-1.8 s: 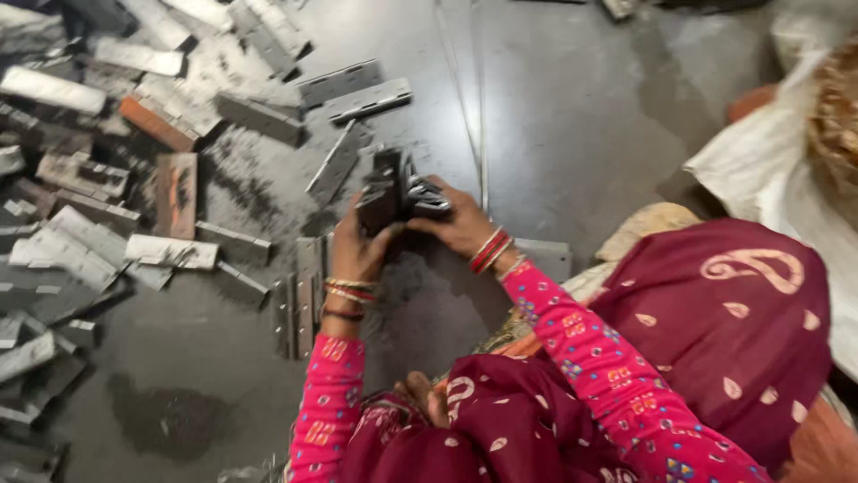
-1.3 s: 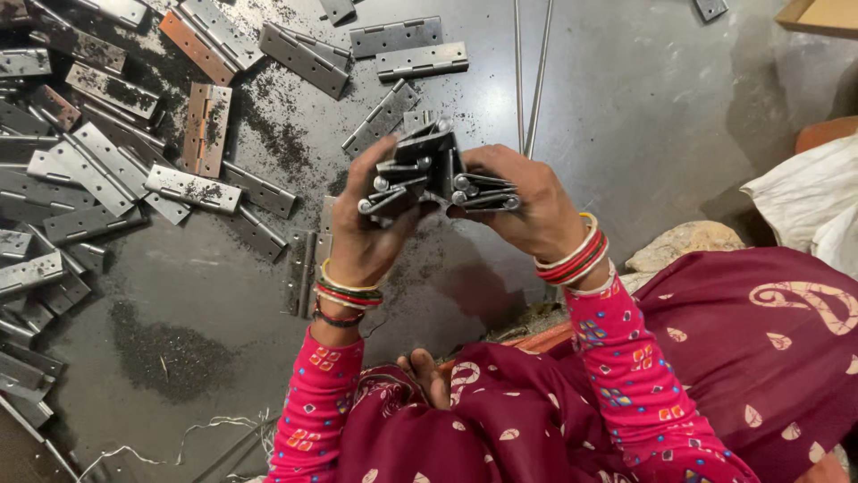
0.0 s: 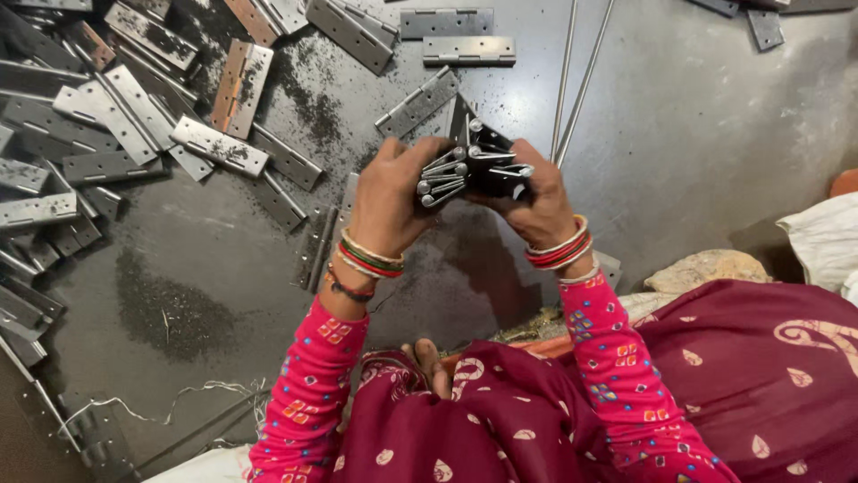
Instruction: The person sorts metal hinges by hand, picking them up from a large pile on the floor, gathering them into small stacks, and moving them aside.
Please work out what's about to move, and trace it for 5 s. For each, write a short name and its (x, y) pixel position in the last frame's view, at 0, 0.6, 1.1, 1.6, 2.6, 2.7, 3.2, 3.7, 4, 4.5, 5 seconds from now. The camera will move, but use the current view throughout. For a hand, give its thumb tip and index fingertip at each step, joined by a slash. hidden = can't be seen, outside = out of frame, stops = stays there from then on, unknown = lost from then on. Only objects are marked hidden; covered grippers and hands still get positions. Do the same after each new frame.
stack of folded metal hinges: (469, 168) (465, 169) (561, 154) hidden hidden hidden hidden hidden hidden hidden hidden
bunch of folded metal hinges: hidden (474, 130) (474, 130) (474, 130) (411, 196) (407, 199) (398, 238) (424, 213) (415, 220) (406, 241) (451, 194)
dark steel hinge: (314, 248) (314, 248) (314, 248) (299, 243) (266, 231) (253, 239) hidden hidden hidden hidden hidden
shiny folded steel hinge: (220, 146) (220, 146) (220, 146) (220, 146) (220, 146) (220, 146) (220, 146) (256, 172) (211, 216) hidden hidden
folded grey steel hinge: (277, 201) (277, 201) (277, 201) (277, 201) (277, 201) (277, 201) (277, 201) (277, 201) (277, 201) (255, 167) (266, 196)
left hand: (444, 192)/(444, 141) (457, 206)/(447, 154) (516, 204)/(496, 157) (377, 229)/(344, 193) (260, 254)/(259, 252) (253, 261)/(249, 262) (336, 209)/(332, 195) (254, 194)/(238, 182) (221, 226)/(209, 224) (303, 200)/(314, 180) (283, 209)/(259, 200)
right hand: (468, 196)/(479, 161) (464, 198)/(466, 161) (611, 128)/(586, 105) unknown

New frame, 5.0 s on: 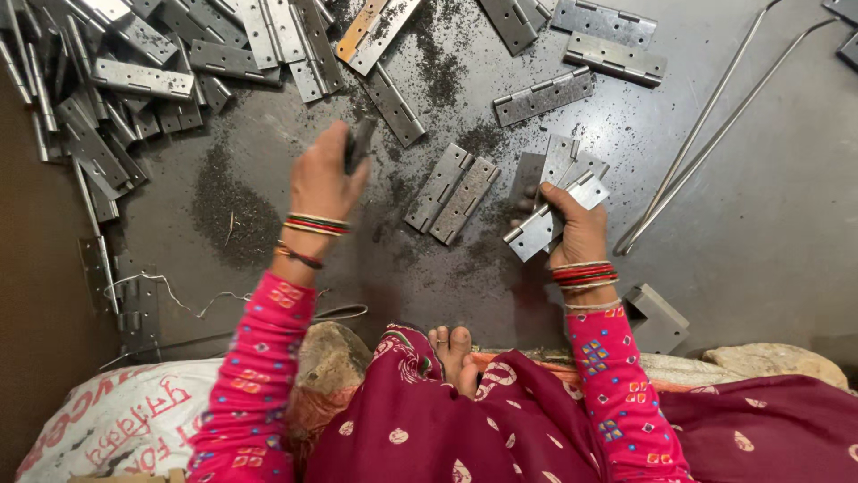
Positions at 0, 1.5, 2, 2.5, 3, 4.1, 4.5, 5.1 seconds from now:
bunch of folded metal hinges: (560, 201) (530, 210) (550, 197) (603, 181) (670, 175) (715, 175) (700, 164) (685, 166)
folded grey steel hinge: (438, 186) (461, 166) hidden hidden hidden hidden hidden hidden
folded grey steel hinge: (393, 106) (393, 106) (403, 105) (464, 170) (503, 189) (547, 115) (510, 27) (575, 31)
left hand: (370, 160)/(352, 144) (465, 193)/(442, 157) (407, 119)/(425, 101) (469, 189)/(451, 170) (501, 209)/(493, 191) (520, 137)/(529, 97) (475, 41)/outside (534, 63)/(551, 10)
right hand: (548, 188)/(547, 183) (518, 191)/(521, 184) (548, 193)/(533, 180) (586, 189)/(580, 157) (632, 184)/(636, 151) (670, 181)/(677, 152) (650, 182)/(658, 154) (640, 186)/(648, 169)

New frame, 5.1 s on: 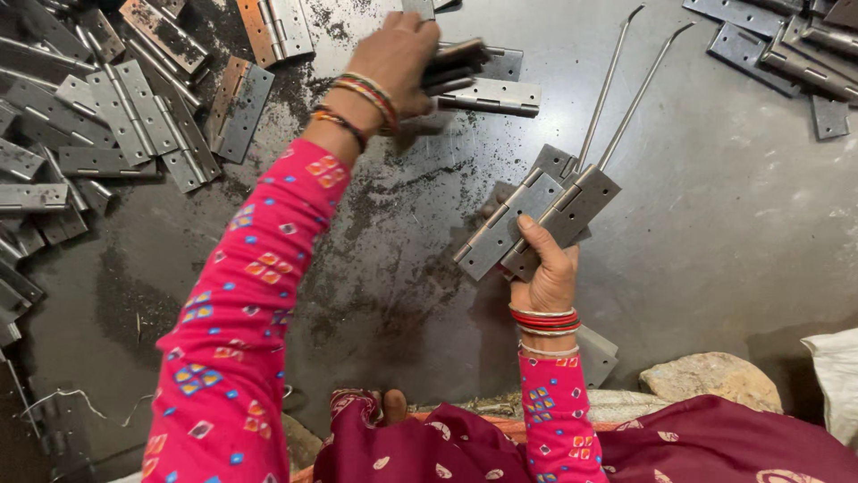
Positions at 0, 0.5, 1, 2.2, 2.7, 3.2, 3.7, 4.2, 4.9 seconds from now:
bunch of folded metal hinges: (540, 215) (562, 218) (560, 220) (704, 249) (657, 239) (653, 232) (456, 243) (384, 300) (403, 270)
folded grey steel hinge: (449, 67) (505, 88) (504, 93) (520, 250) (284, 237) (418, 311) (311, 298) hidden hidden
left hand: (419, 101)/(422, 49) (481, 117)/(487, 53) (490, 129)/(476, 61) (512, 280)/(498, 223) (319, 250)/(256, 237) (427, 340)/(389, 292) (337, 297)/(284, 271) (390, 372)/(284, 279) (388, 303)/(362, 264)
right hand: (527, 222)/(537, 200) (548, 221)/(557, 198) (547, 218)/(553, 200) (685, 237)/(709, 224) (644, 227)/(652, 210) (638, 223)/(657, 209) (444, 256)/(449, 231) (387, 359)/(395, 260) (392, 291)/(401, 248)

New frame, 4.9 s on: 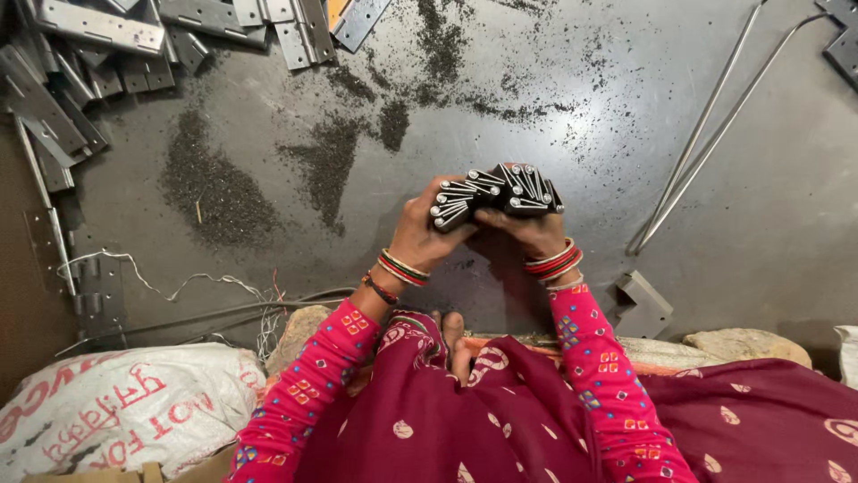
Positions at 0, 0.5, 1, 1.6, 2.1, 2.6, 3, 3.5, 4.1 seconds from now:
bunch of folded metal hinges: (496, 196) (515, 208) (464, 176) (450, 236) (416, 209) (412, 233) (408, 217) (389, 204) (398, 197)
left hand: (475, 224)/(463, 180) (494, 256)/(456, 140) (473, 216)/(461, 171) (453, 266)/(393, 166) (414, 224)/(396, 186) (414, 248)/(351, 180) (414, 235)/(388, 184) (421, 236)/(363, 179) (415, 249)/(371, 181)
right hand: (477, 215)/(492, 177) (496, 251)/(544, 142) (463, 215)/(484, 142) (440, 287)/(460, 174) (408, 244)/(416, 181) (415, 282)/(427, 175) (401, 267)/(418, 180) (386, 274)/(412, 174) (427, 247)/(430, 173)

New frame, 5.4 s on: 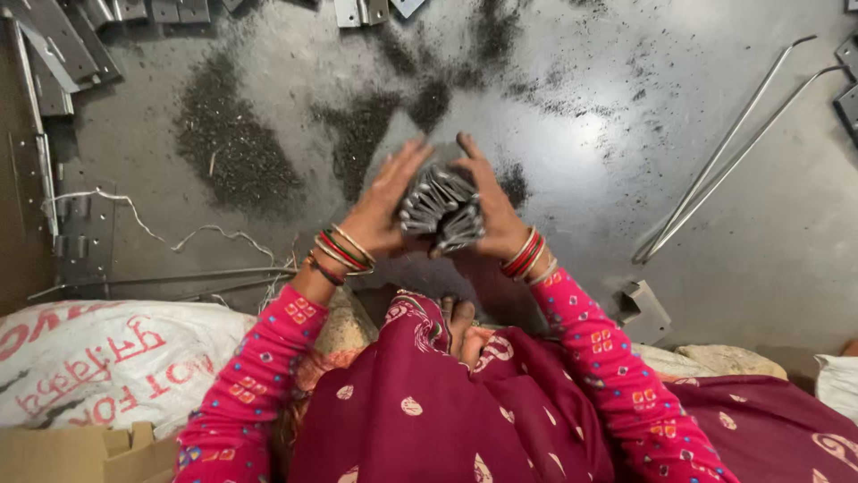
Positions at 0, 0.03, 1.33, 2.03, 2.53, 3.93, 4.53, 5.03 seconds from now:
bunch of folded metal hinges: (440, 208) (437, 208) (440, 181) (431, 193) (490, 217) hidden hidden hidden
left hand: (442, 228)/(438, 133) (440, 229)/(435, 138) (427, 202)/(426, 147) (413, 214)/(421, 165) (496, 252)/(465, 201) (452, 116)/(493, 131) (400, 173)/(393, 155) outside
right hand: (430, 251)/(447, 160) (428, 248)/(445, 161) (431, 211)/(439, 167) (424, 230)/(438, 164) (493, 227)/(459, 204) (495, 177)/(534, 116) (653, 245)/(679, 228) (640, 216)/(659, 193)

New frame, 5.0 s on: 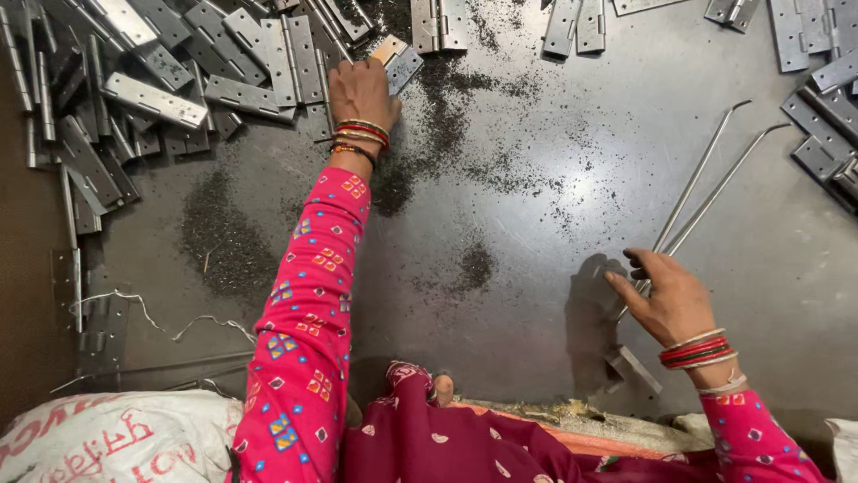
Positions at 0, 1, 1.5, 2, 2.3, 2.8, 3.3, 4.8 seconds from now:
rust-stained steel hinge: (394, 64) (589, 272) (609, 275) (613, 278) (615, 274) (609, 280) (612, 282) (598, 293)
open steel hinge with orange back: (291, 60) (291, 60) (286, 48) (395, 106) (610, 272) hidden hidden hidden
open grey steel hinge: (328, 107) (328, 107) (328, 107) (328, 107) (328, 107) (324, 71) (324, 124) (592, 290)
left hand: (395, 95)/(372, 75) (577, 269)/(568, 253) (338, 67)/(291, 48) (387, 122)/(381, 109) (600, 311)/(601, 269) (354, 82)/(319, 79) (320, 109)/(316, 113) (575, 213)/(559, 217)
right hand: (611, 278)/(629, 252) (616, 242)/(579, 237) (608, 247)/(593, 244) (613, 242)/(592, 245) (630, 243)/(609, 243) (604, 256)/(594, 254) (603, 258)/(597, 255) (602, 263)/(584, 263)

